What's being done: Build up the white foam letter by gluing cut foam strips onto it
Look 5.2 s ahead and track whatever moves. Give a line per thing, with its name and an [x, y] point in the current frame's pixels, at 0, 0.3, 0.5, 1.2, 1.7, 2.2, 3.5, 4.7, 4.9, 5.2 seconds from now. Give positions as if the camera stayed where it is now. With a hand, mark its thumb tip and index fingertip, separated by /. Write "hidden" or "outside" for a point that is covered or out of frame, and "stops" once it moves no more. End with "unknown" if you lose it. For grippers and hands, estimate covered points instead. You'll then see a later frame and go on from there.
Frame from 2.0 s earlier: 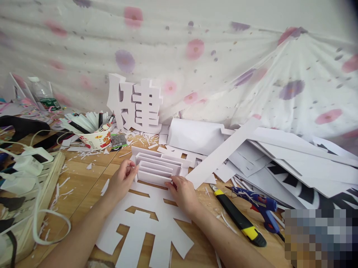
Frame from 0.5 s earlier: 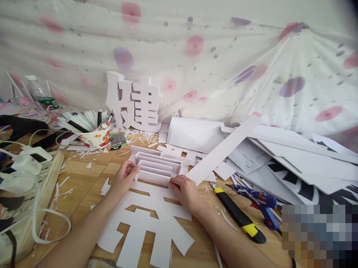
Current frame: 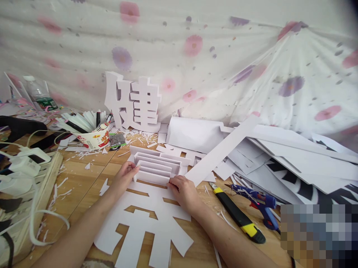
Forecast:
long white foam strip: [223, 150] [223, 150] [223, 150] [223, 150] [223, 150] [227, 151] [286, 267] [229, 231] [229, 228] [228, 223]
left hand: [140, 166]/[135, 169] [141, 166]/[136, 169] [141, 166]/[136, 169] [142, 166]/[137, 169] [133, 162]/[130, 168] [130, 162]/[125, 164] [117, 158]/[120, 165] [139, 170]/[134, 168] stops
right hand: [171, 183]/[169, 189] [171, 183]/[169, 190] [171, 183]/[169, 190] [171, 183]/[170, 190] [184, 173]/[181, 173] [210, 169]/[198, 160] [166, 190]/[166, 181] [177, 192]/[173, 191] [174, 189]/[172, 189] [174, 187]/[172, 188]

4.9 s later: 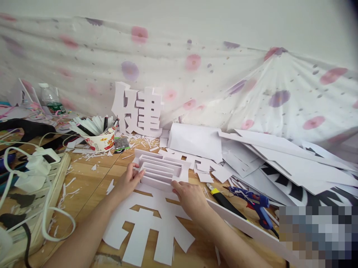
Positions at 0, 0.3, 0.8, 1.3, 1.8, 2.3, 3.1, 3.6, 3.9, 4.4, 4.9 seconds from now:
long white foam strip: [227, 216] [225, 212] [226, 211] [224, 210] [221, 205] [221, 205] [290, 217] [232, 153] [232, 163] [241, 172] [235, 171]
yellow and black utility knife: [227, 205] [227, 205] [227, 205] [227, 205] [227, 205] [227, 205] [227, 205] [227, 205] [225, 205] [240, 207] [227, 207]
left hand: [144, 171]/[140, 169] [143, 170]/[141, 171] [145, 170]/[141, 171] [145, 171]/[140, 171] [145, 171]/[141, 171] [145, 170]/[141, 172] [162, 190]/[158, 169] [179, 191]/[176, 174] [190, 195]/[184, 183] [205, 205]/[202, 187] [202, 213]/[206, 205]
right hand: [177, 190]/[175, 190] [176, 187]/[175, 188] [176, 187]/[177, 188] [178, 188]/[177, 187] [176, 188]/[176, 185] [176, 189]/[176, 184] [188, 200]/[183, 188] [223, 194]/[219, 191] [227, 212]/[214, 196] [240, 208]/[228, 190] [227, 208]/[212, 189]

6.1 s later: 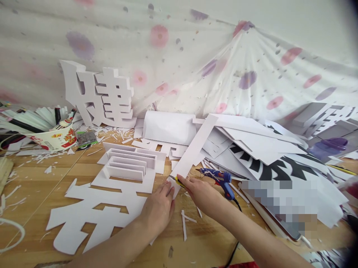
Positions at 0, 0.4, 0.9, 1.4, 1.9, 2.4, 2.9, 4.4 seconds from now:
yellow and black utility knife: [189, 188] [189, 187] [192, 189] [197, 194] [202, 199] [191, 190] [188, 187] [199, 199]

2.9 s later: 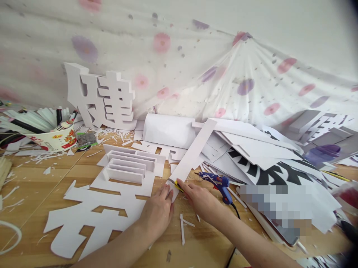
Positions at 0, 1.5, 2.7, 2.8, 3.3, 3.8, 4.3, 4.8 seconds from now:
long white foam strip: [190, 158] [190, 159] [188, 151] [186, 150] [197, 133] [201, 130] [190, 139] [190, 139]
short white foam piece: hidden hidden hidden hidden hidden [165, 187] [132, 199] [123, 179]
yellow and black utility knife: [187, 191] [199, 204] hidden hidden [207, 207] stops
left hand: [169, 202]/[174, 192] [169, 202]/[174, 193] [168, 185]/[160, 166] [168, 182]/[162, 162] [163, 188]/[161, 167] [166, 197]/[168, 175] [138, 183]/[148, 200] [102, 165]/[101, 165]
right hand: [191, 198]/[177, 180] [210, 209]/[189, 192] [184, 154]/[181, 154] [184, 152]/[180, 153] [183, 153]/[185, 155] [184, 148]/[184, 155] [159, 186]/[157, 185] [141, 181]/[141, 185]

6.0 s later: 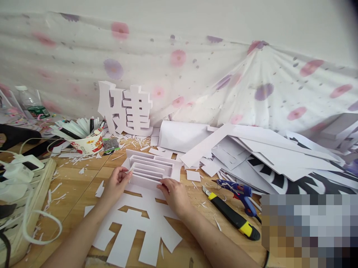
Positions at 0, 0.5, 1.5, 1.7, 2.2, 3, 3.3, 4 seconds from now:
short white foam piece: [145, 184] [149, 189] [179, 187] [176, 187] [175, 187] [175, 188] [175, 190] [178, 201]
yellow and black utility knife: [230, 214] [230, 214] [206, 199] [198, 200] [196, 201] [198, 197] [199, 195] [205, 185]
left hand: [132, 172]/[128, 171] [148, 188]/[149, 172] [191, 192]/[187, 182] [189, 193]/[183, 182] [186, 194]/[181, 184] [184, 197]/[181, 187] [177, 198]/[180, 188] [176, 207]/[184, 198]
right hand: [160, 185]/[159, 187] [162, 187]/[160, 189] [202, 206]/[197, 190] [185, 215]/[182, 196] [184, 216]/[179, 196] [185, 211]/[180, 190] [186, 208]/[182, 189] [190, 187]/[191, 179]

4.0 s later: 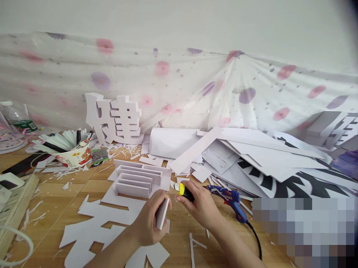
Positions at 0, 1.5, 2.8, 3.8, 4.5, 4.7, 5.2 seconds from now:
short white foam piece: [162, 213] [160, 200] [160, 198] [160, 198] [167, 203] stops
yellow and black utility knife: [189, 194] [206, 214] stops
smartphone: hidden hidden [289, 225] [296, 234] stops
left hand: [160, 219]/[167, 209] [168, 201]/[166, 188] [169, 199]/[166, 187] [169, 198]/[166, 186] [168, 202]/[170, 190] [168, 202]/[170, 191] [171, 201]/[173, 192]

